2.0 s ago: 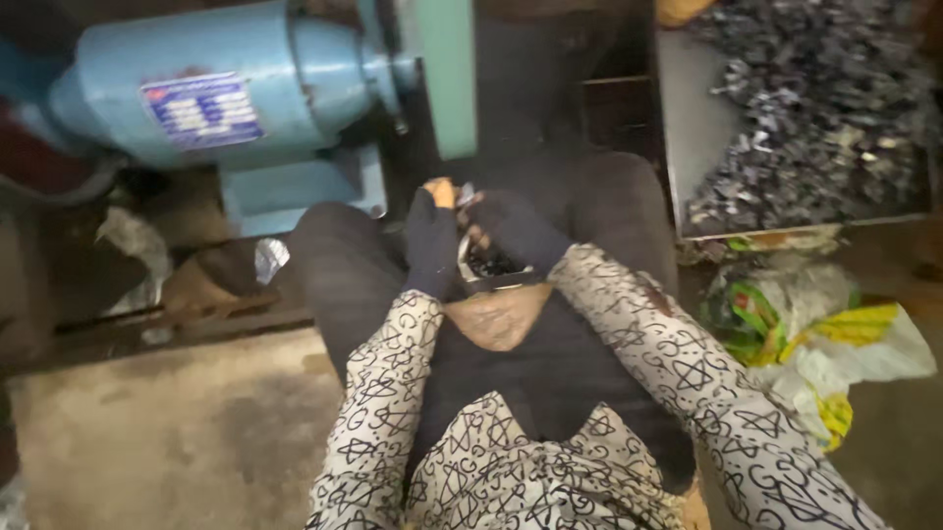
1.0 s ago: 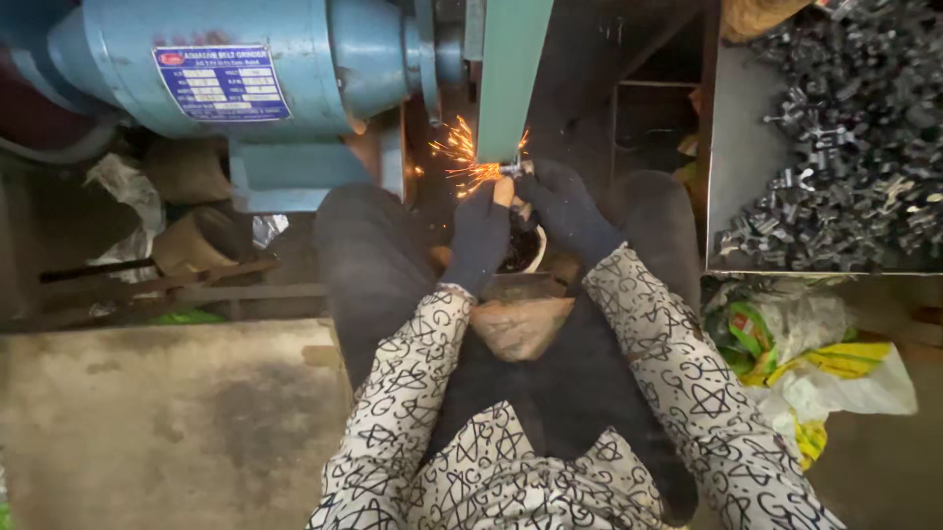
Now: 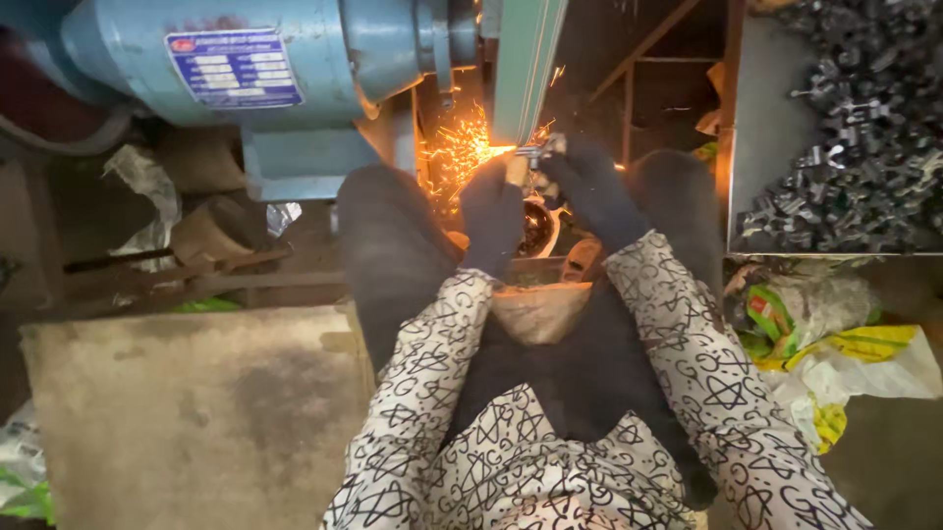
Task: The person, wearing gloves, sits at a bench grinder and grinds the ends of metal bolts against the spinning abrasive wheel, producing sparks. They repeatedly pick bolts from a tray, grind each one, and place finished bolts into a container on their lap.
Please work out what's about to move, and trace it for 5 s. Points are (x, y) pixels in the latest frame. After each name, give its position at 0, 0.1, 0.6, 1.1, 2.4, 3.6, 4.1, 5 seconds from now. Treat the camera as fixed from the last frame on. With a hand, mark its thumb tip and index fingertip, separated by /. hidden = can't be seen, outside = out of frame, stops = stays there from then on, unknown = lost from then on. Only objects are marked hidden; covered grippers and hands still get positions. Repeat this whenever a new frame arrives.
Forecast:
small metal bolt piece: (532, 153) (537, 152) (521, 184) (520, 153) (527, 223) hidden hidden hidden
left hand: (515, 165)/(514, 156) (518, 166)/(518, 155) (507, 179)/(507, 160) (503, 165)/(502, 166) (532, 180)/(543, 189) (501, 170)/(507, 167) (506, 175)/(508, 164) (507, 167)/(520, 169)
right hand: (542, 160)/(537, 164) (547, 158)/(537, 162) (531, 202)/(519, 191) (524, 163)/(517, 171) (558, 213)/(555, 184) (521, 176)/(513, 176) (529, 183)/(523, 178) (533, 171)/(525, 172)

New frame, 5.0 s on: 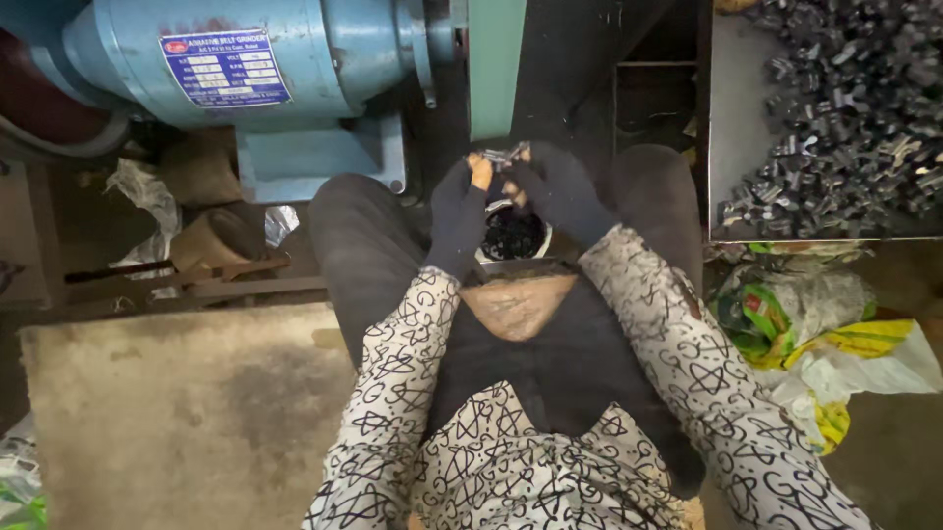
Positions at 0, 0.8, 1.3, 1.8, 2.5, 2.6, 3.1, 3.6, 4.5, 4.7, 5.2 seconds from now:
small metal bolt piece: (501, 156) (509, 168) (499, 148) (515, 164) (513, 223) (517, 216) (482, 199) hidden hidden hidden hidden
small metal bolt piece: hidden hidden hidden hidden hidden hidden hidden (493, 152) (513, 150) (499, 162) (495, 148)
left hand: (485, 164)/(498, 165) (496, 174)/(498, 165) (481, 171)/(477, 159) (502, 180)/(504, 172) (522, 237)/(510, 223) (529, 229)/(520, 216) (477, 168)/(488, 159) (479, 165)/(487, 162) (501, 169)/(502, 167) (493, 171)/(500, 158) (482, 159)/(491, 162)
right hand: (510, 167)/(504, 169) (523, 192)/(518, 170) (503, 159)/(495, 167) (537, 166)/(531, 166) (749, 93)/(748, 91) (755, 102)/(757, 86) (510, 190)/(510, 180) (498, 171)/(485, 173) (519, 167)/(510, 161) (517, 171)/(513, 176) (506, 157)/(505, 161)

